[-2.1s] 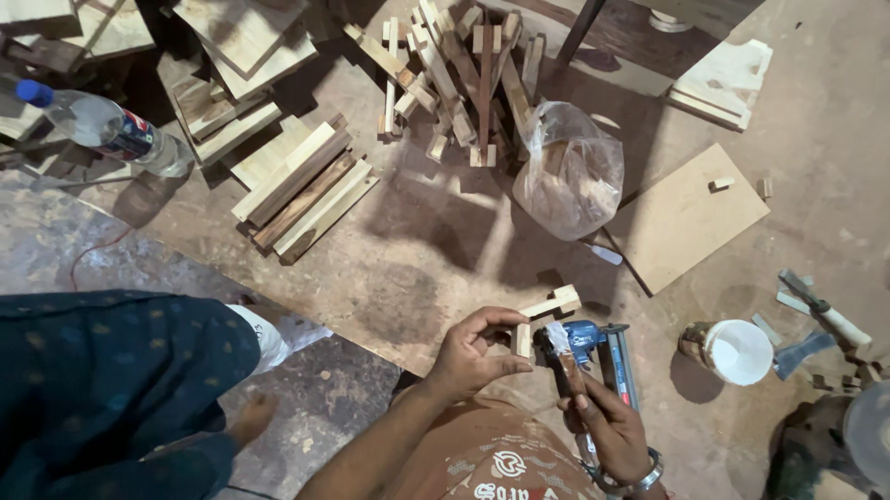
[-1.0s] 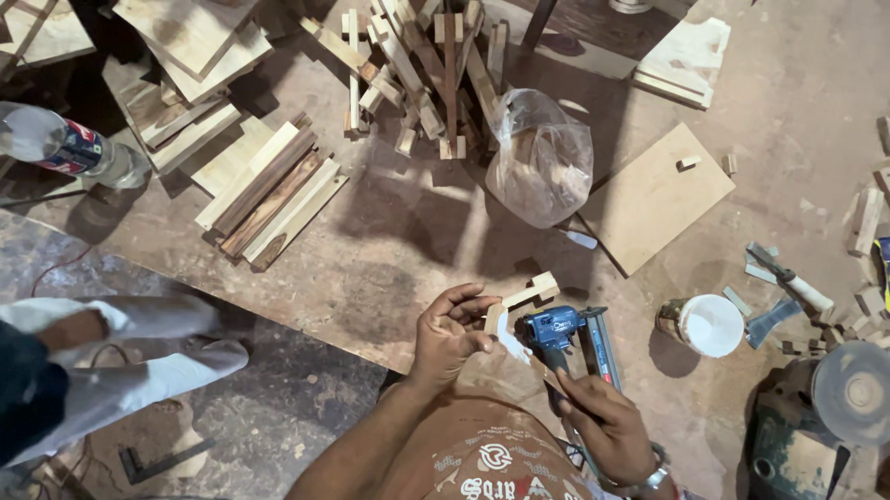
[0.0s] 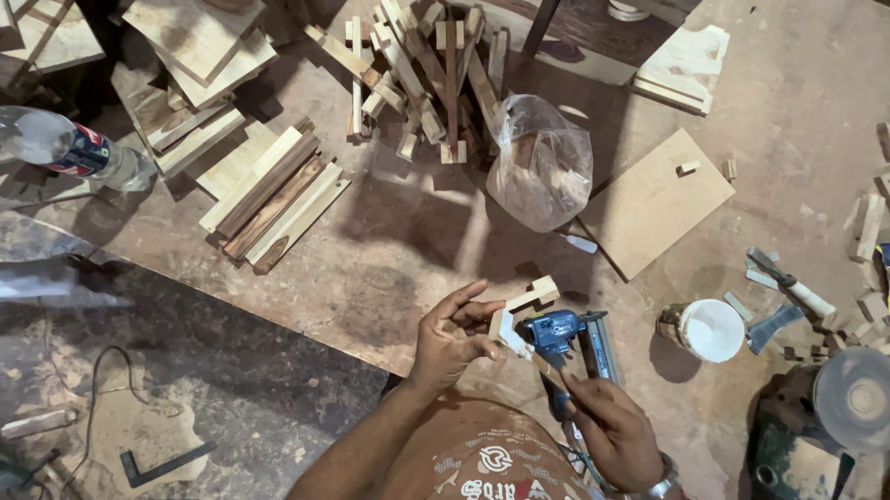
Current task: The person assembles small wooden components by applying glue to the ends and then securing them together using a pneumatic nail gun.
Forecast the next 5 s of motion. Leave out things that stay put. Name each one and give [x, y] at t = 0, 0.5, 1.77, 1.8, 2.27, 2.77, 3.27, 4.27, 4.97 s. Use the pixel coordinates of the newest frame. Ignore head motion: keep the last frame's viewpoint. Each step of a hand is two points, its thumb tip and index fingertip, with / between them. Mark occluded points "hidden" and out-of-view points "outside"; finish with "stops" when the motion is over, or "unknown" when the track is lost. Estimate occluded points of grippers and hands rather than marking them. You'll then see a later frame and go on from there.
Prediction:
small pale wooden block: [499, 325] [497, 323] [493, 322] [488, 320] [477, 319] [429, 329] [410, 338] [436, 322] [440, 322]
wooden glue spreader stick: [548, 369] [548, 381] [592, 367] [598, 356] [718, 385] [706, 376] [691, 365] stops
wooden strip with end blocks: [520, 300] [520, 300] [520, 300] [520, 300] [520, 300] [520, 300] [496, 304] stops
left hand: [497, 345]/[484, 284] [493, 342]/[480, 282] [488, 338]/[473, 279] [483, 336]/[468, 278] [481, 336]/[461, 294] [441, 339]/[427, 308] [418, 345]/[408, 325] [437, 332]/[435, 315] [440, 337]/[439, 319]
right hand: [573, 410]/[567, 375] [570, 415]/[563, 381] [600, 392]/[604, 365] [608, 386]/[613, 361] [691, 380]/[707, 367] [624, 343]/[639, 324] [480, 315]/[469, 308] [465, 323]/[457, 308] [462, 322]/[454, 305]

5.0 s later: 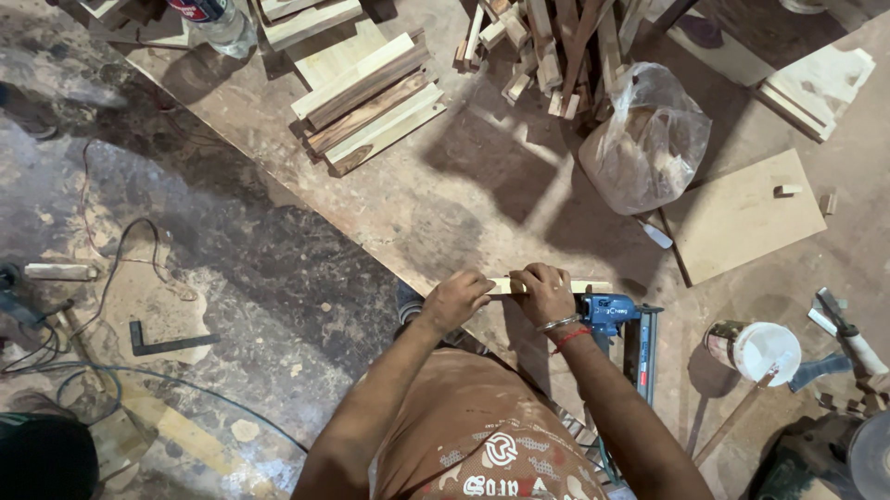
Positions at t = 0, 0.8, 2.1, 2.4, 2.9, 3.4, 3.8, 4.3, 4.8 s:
small pale wooden block: [494, 287] [482, 290] [525, 283] [524, 286] [484, 302] [487, 291] stops
left hand: [488, 302]/[493, 285] [488, 294]/[479, 288] [521, 294]/[525, 273] [517, 296]/[522, 279] [481, 314]/[482, 294] [483, 304]/[480, 286] [484, 299]/[485, 285] stops
right hand: [511, 295]/[510, 276] [512, 298]/[508, 279] [529, 293]/[529, 269] [529, 299]/[529, 275] [504, 315]/[502, 297] [503, 303]/[501, 286] [505, 302]/[504, 280] [586, 337]/[635, 312] [612, 352]/[634, 341]

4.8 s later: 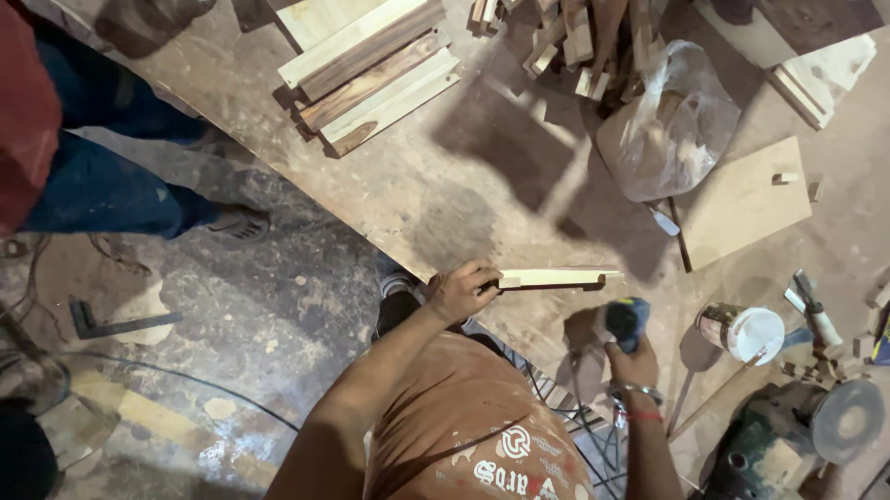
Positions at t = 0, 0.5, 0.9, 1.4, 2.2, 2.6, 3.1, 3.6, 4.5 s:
blue pneumatic nail gun: [626, 324] [615, 331] [604, 337] [589, 346] [565, 322] [565, 322] [570, 326] [571, 326] [558, 359]
left hand: [498, 290]/[499, 276] [497, 292]/[498, 277] [499, 292]/[500, 278] [503, 292]/[505, 280] [505, 295]/[509, 283] [507, 300]/[512, 286] [508, 304]/[513, 287] [507, 303]/[513, 286] [507, 286]/[505, 266]
right hand: [608, 342]/[627, 330] [661, 403]/[666, 412] [662, 429]/[669, 434] [574, 378]/[574, 359] [548, 347]/[550, 339] [549, 345]/[549, 332] [558, 353]/[559, 348] [560, 351]/[564, 338] [545, 379]/[552, 373]

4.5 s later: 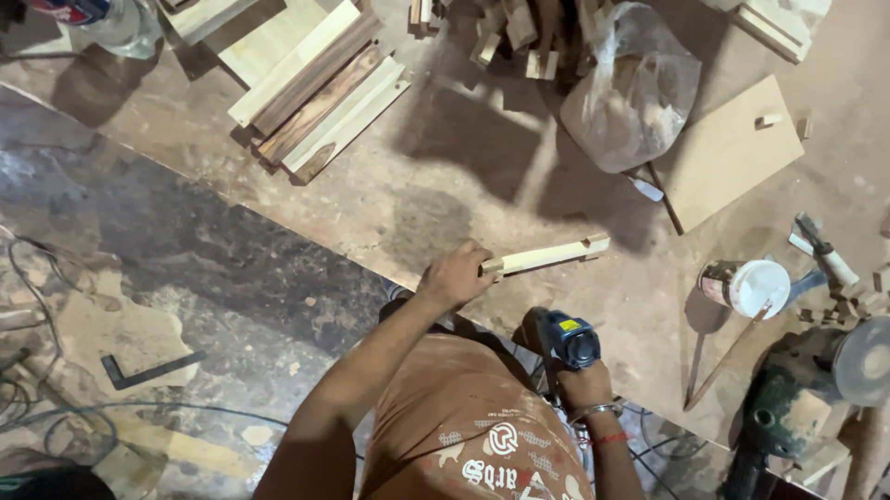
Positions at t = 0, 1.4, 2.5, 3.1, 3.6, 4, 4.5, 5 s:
small pale wooden block: [491, 271] hidden [485, 268] [480, 273] [476, 291] [505, 337] hidden hidden
wooden strip with end blocks: [545, 256] [541, 257] [543, 255] [530, 255] [521, 259] [535, 283] outside outside
blue pneumatic nail gun: [566, 340] [551, 293] [616, 319] [623, 311] [623, 308] [632, 323] [637, 328] [646, 338]
left hand: [495, 279]/[490, 259] [490, 278]/[495, 264] [487, 283]/[487, 251] [482, 284]/[477, 241] [486, 303]/[471, 268] [503, 318]/[505, 333] [595, 164]/[581, 141] [459, 255]/[452, 235]
right hand: [555, 364]/[562, 356] [546, 325]/[543, 308] [602, 342]/[644, 314] [585, 319]/[643, 304] [582, 324]/[637, 305] [590, 334]/[644, 314] [595, 341]/[654, 321] [585, 340]/[653, 314]

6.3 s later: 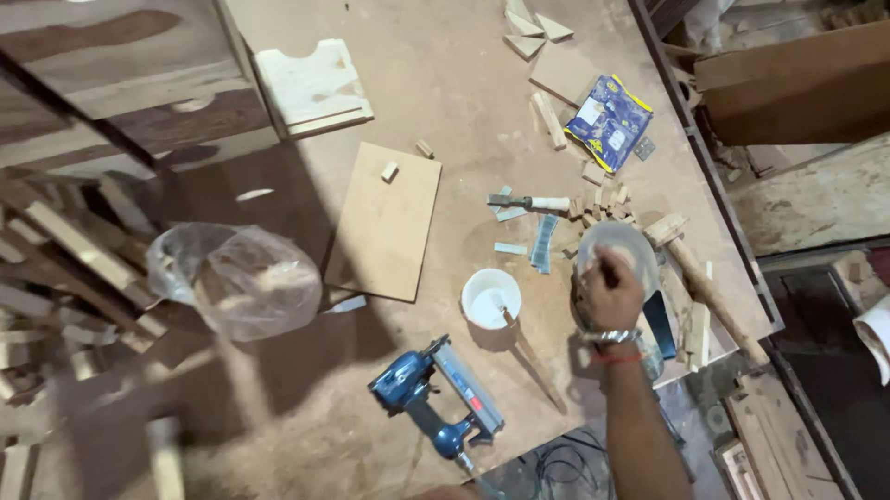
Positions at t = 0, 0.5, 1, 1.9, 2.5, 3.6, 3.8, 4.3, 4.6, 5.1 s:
wooden glue spreader stick: [533, 361] [533, 361] [533, 361] [533, 361] [533, 361] [514, 355] [513, 334] [513, 344] [504, 362] [504, 376]
small brown wooden block: hidden hidden hidden [335, 423] outside outside outside outside [291, 498] [287, 494]
right hand: [592, 267]/[597, 251] [578, 215]/[575, 202] [564, 206]/[565, 188] [362, 409]/[321, 438] [344, 495]/[352, 499] [522, 358]/[517, 342] [522, 338]/[513, 320] [524, 352]/[514, 332] [517, 371]/[513, 349] [514, 392]/[508, 375]

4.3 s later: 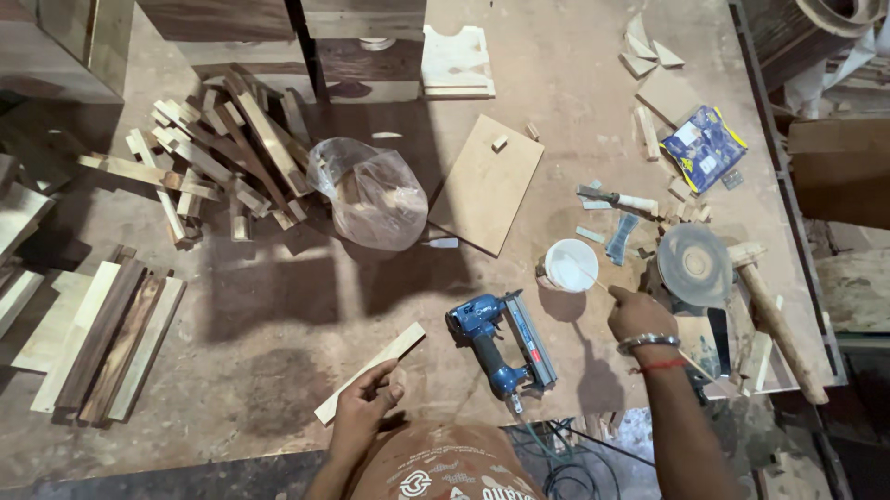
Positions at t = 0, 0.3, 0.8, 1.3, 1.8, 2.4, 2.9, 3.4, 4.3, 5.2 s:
wooden glue spreader stick: [612, 293] [596, 312] [589, 329] [513, 356] [484, 373] [481, 371] [473, 370] [452, 370] [453, 371] [468, 377]
small brown wooden block: [394, 378] [399, 370] [400, 361] [414, 355] [404, 361] [391, 350] [396, 346] [396, 352] [395, 349] [394, 344]
left hand: [399, 390]/[395, 365] [402, 378]/[400, 358] [400, 371]/[399, 349] [396, 370]/[418, 335] [408, 384]/[408, 338] [352, 353]/[399, 329] [380, 355]/[389, 337] [390, 370]/[388, 335] [385, 376]/[380, 332] [393, 361]/[378, 328]
right hand: [617, 306]/[608, 290] [604, 327]/[602, 309] [593, 349]/[588, 336] [529, 380]/[519, 361] [499, 395]/[483, 372] [495, 391]/[482, 369] [488, 390]/[475, 370] [470, 392]/[462, 365] [475, 389]/[470, 360] [489, 400]/[478, 377]

